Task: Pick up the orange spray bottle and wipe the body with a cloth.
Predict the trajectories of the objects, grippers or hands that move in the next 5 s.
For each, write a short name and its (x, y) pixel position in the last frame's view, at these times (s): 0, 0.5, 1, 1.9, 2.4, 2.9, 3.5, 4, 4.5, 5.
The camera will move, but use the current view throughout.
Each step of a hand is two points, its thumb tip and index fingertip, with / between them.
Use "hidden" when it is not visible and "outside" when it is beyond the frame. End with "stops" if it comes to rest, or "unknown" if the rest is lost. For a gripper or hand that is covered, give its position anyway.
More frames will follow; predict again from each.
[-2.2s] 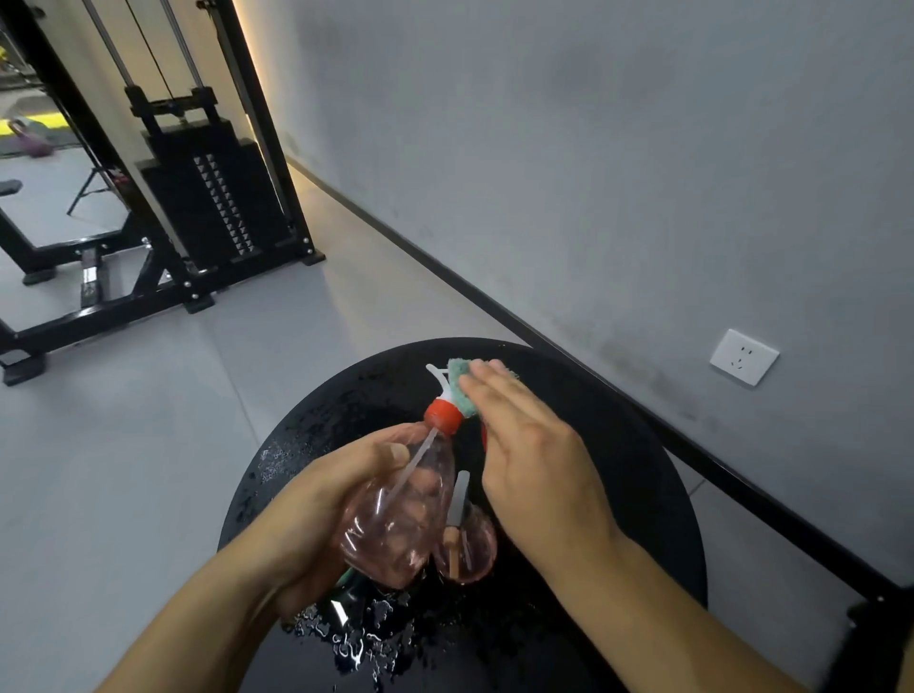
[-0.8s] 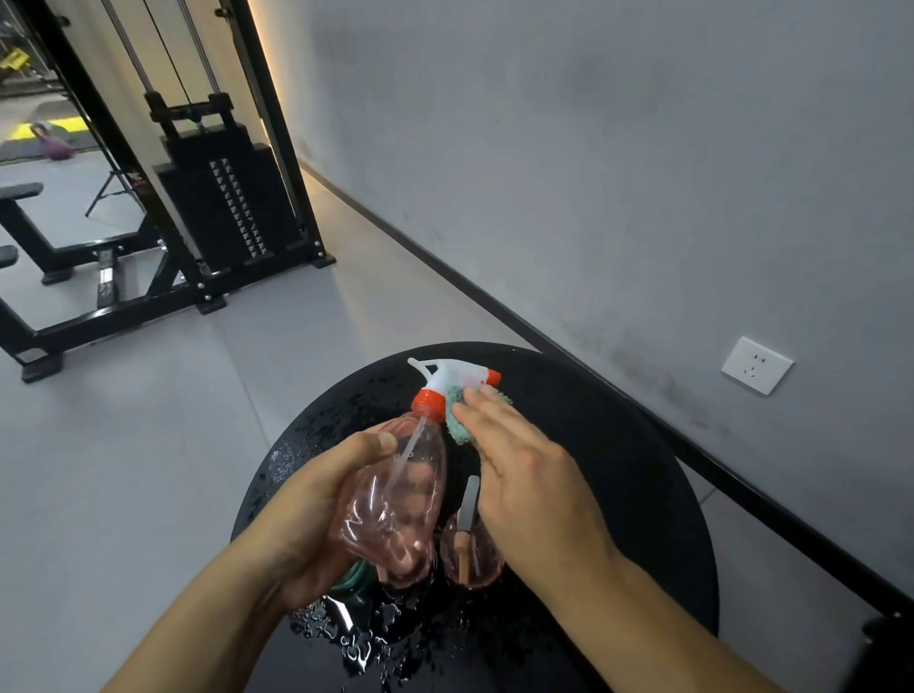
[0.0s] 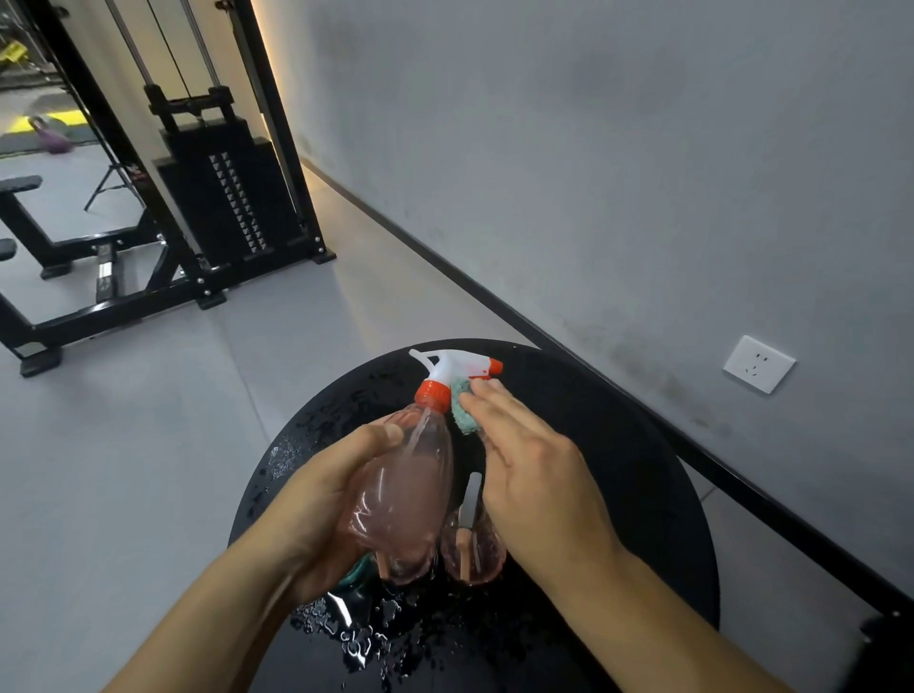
spray bottle with orange trigger: (411, 470) (410, 465) (395, 437) (405, 451) (412, 453) (403, 451) (385, 423) (385, 420) (409, 428) (399, 428)
green cloth: (463, 409) (457, 414) (488, 367) (457, 386) (489, 370) (493, 372) (508, 373) (506, 374) stops
left hand: (404, 435)/(437, 428) (414, 424)/(441, 423) (421, 479)/(402, 411) (427, 510)/(425, 418) (431, 511)/(431, 419) (417, 501)/(420, 420) (404, 444)/(373, 398) (404, 438)/(387, 408) (424, 445)/(409, 429) (382, 421)/(406, 425)
right hand: (491, 432)/(464, 383) (488, 438)/(459, 389) (512, 400)/(501, 347) (486, 419)/(462, 367) (513, 400)/(498, 347) (514, 402)/(501, 352) (528, 395)/(517, 344) (526, 395)/(515, 345) stops

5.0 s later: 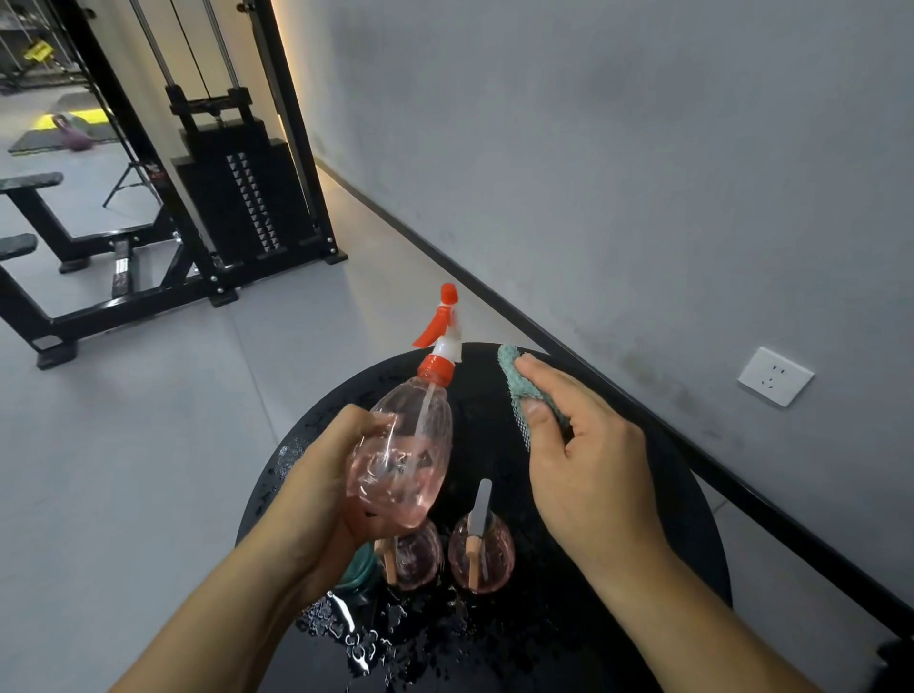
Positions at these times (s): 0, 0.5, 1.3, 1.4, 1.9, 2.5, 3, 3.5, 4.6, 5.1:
spray bottle with orange trigger: (413, 433) (418, 435) (445, 449) (455, 458) (445, 467) (441, 469) (445, 469) (464, 485) (480, 497) (479, 485)
green cloth: (516, 381) (519, 381) (538, 367) (536, 366) (506, 397) (505, 397) (496, 397) (515, 392) (504, 398) (541, 397)
left hand: (396, 426)/(419, 430) (419, 443)/(430, 438) (418, 439)/(440, 414) (429, 451)/(454, 420) (419, 456)/(453, 430) (420, 463)/(452, 439) (427, 461)/(458, 438) (451, 484)/(469, 451) (475, 484)/(480, 450) (472, 476)/(473, 438)
right hand: (535, 406)/(526, 355) (537, 407)/(528, 356) (558, 394)/(550, 344) (557, 398)/(546, 347) (525, 430)/(509, 374) (526, 429)/(508, 371) (524, 430)/(501, 373) (534, 422)/(515, 365) (535, 432)/(506, 372) (564, 417)/(544, 363)

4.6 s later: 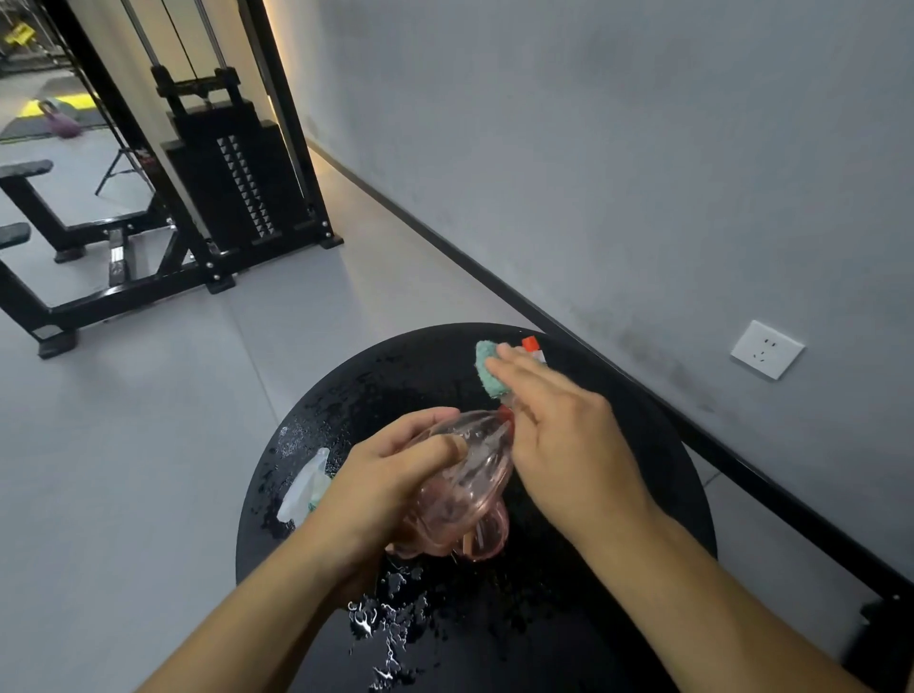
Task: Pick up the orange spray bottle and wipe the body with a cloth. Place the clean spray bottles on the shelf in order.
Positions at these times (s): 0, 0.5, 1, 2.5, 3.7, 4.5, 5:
spray bottle with orange trigger: (470, 464) (468, 453) (436, 389) (579, 540) (576, 549) (576, 549) (565, 543)
green cloth: (490, 369) (525, 366) (565, 379) (637, 543) (630, 560) stops
left hand: (464, 452)/(470, 421) (461, 445)/(462, 409) (453, 417)/(434, 401) (606, 581)/(572, 513) (569, 610)/(550, 482) (483, 530)/(487, 447) (474, 511)/(477, 442)
right hand: (522, 402)/(494, 345) (551, 387)/(531, 336) (590, 394)/(568, 353) (658, 566)/(641, 519) (647, 566)/(653, 477) (592, 539)/(575, 480) (585, 523)/(558, 473)

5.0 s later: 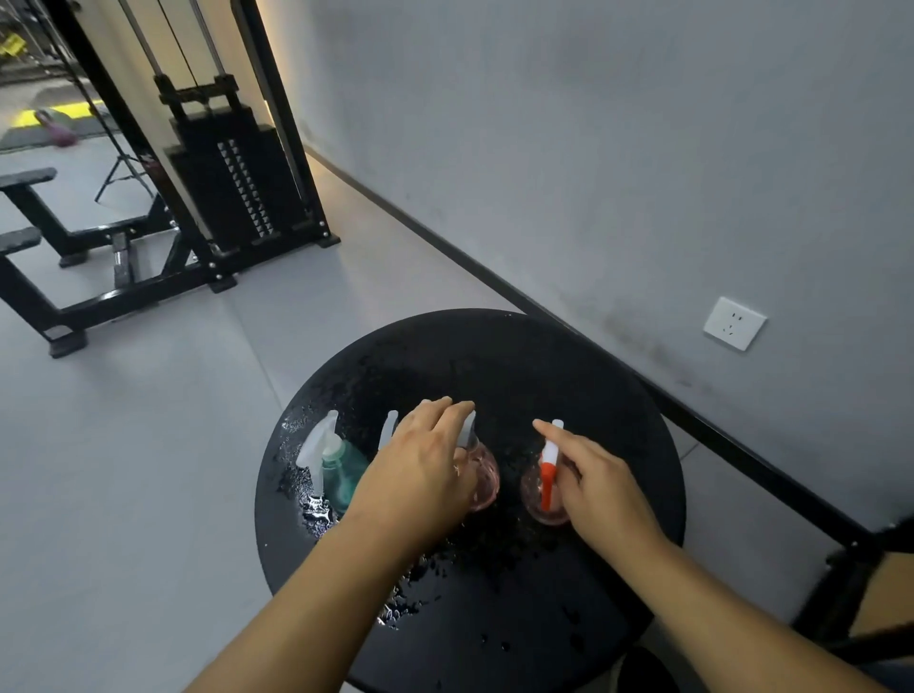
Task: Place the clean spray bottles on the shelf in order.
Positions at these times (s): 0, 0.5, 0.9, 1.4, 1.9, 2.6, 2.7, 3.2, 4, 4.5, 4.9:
spray bottle with orange trigger: (547, 483) (568, 469) (721, 477) outside outside outside outside outside stops
left hand: (466, 448)/(467, 393) (486, 458)/(473, 388) (626, 483)/(605, 364) outside unknown
right hand: (562, 461)/(538, 419) (594, 440)/(573, 382) (800, 442)/(811, 355) outside unknown

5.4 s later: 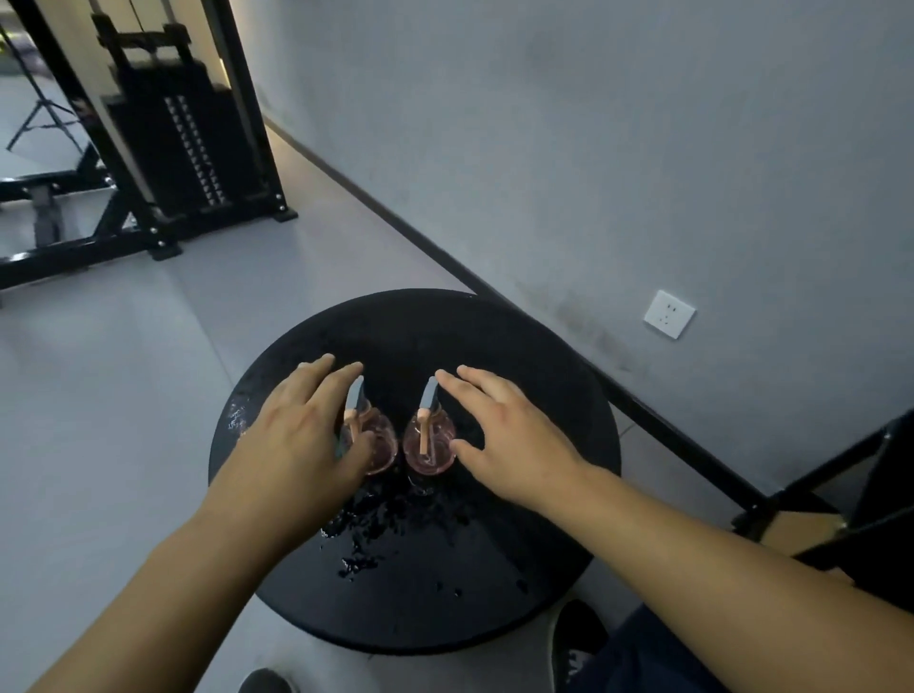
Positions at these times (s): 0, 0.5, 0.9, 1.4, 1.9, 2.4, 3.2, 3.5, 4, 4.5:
pink spray bottle with gray head: (430, 433) (430, 433) (406, 441) (417, 436) (500, 437) (832, 500) outside outside outside outside
left hand: (368, 435)/(354, 363) (362, 423)/(352, 363) (360, 428)/(349, 372) (354, 420)/(346, 368) (408, 432)/(394, 348) (649, 438)/(636, 293) outside outside outside outside
right hand: (454, 435)/(443, 360) (426, 417)/(408, 375) (412, 422)/(399, 393) (424, 424)/(411, 395) (514, 418)/(497, 374) (864, 462)/(852, 378) outside outside outside outside

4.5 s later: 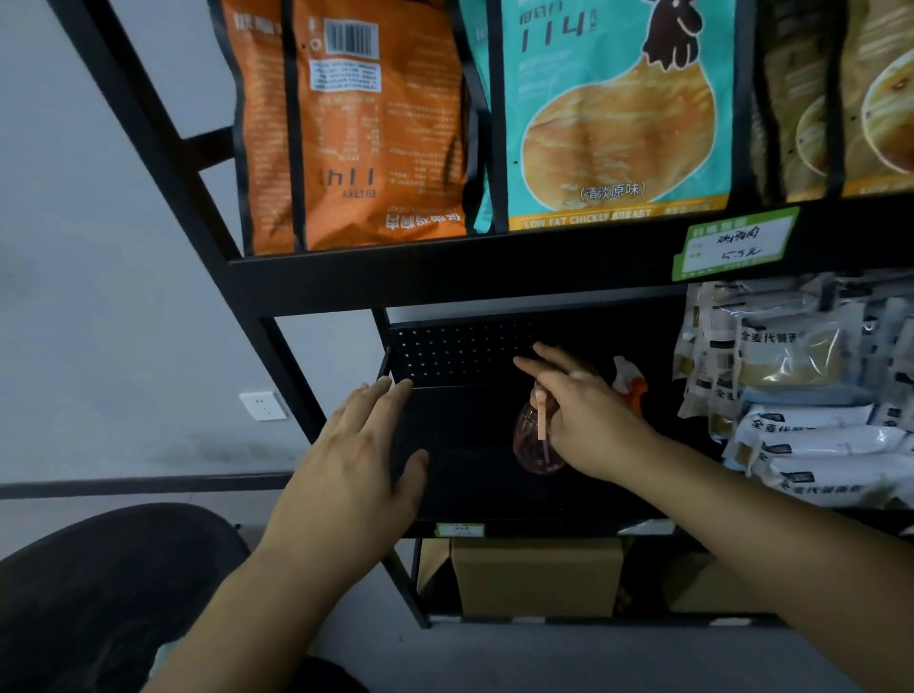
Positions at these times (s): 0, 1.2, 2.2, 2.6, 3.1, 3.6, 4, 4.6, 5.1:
pink spray bottle with gray head: outside outside outside outside outside outside outside (69, 609) (398, 488)
left hand: (424, 446)/(402, 366) outside outside outside outside outside outside outside (368, 454)/(374, 383)
right hand: (554, 411)/(518, 355) outside outside outside outside outside outside (210, 567)/(186, 450) (483, 472)/(479, 383)

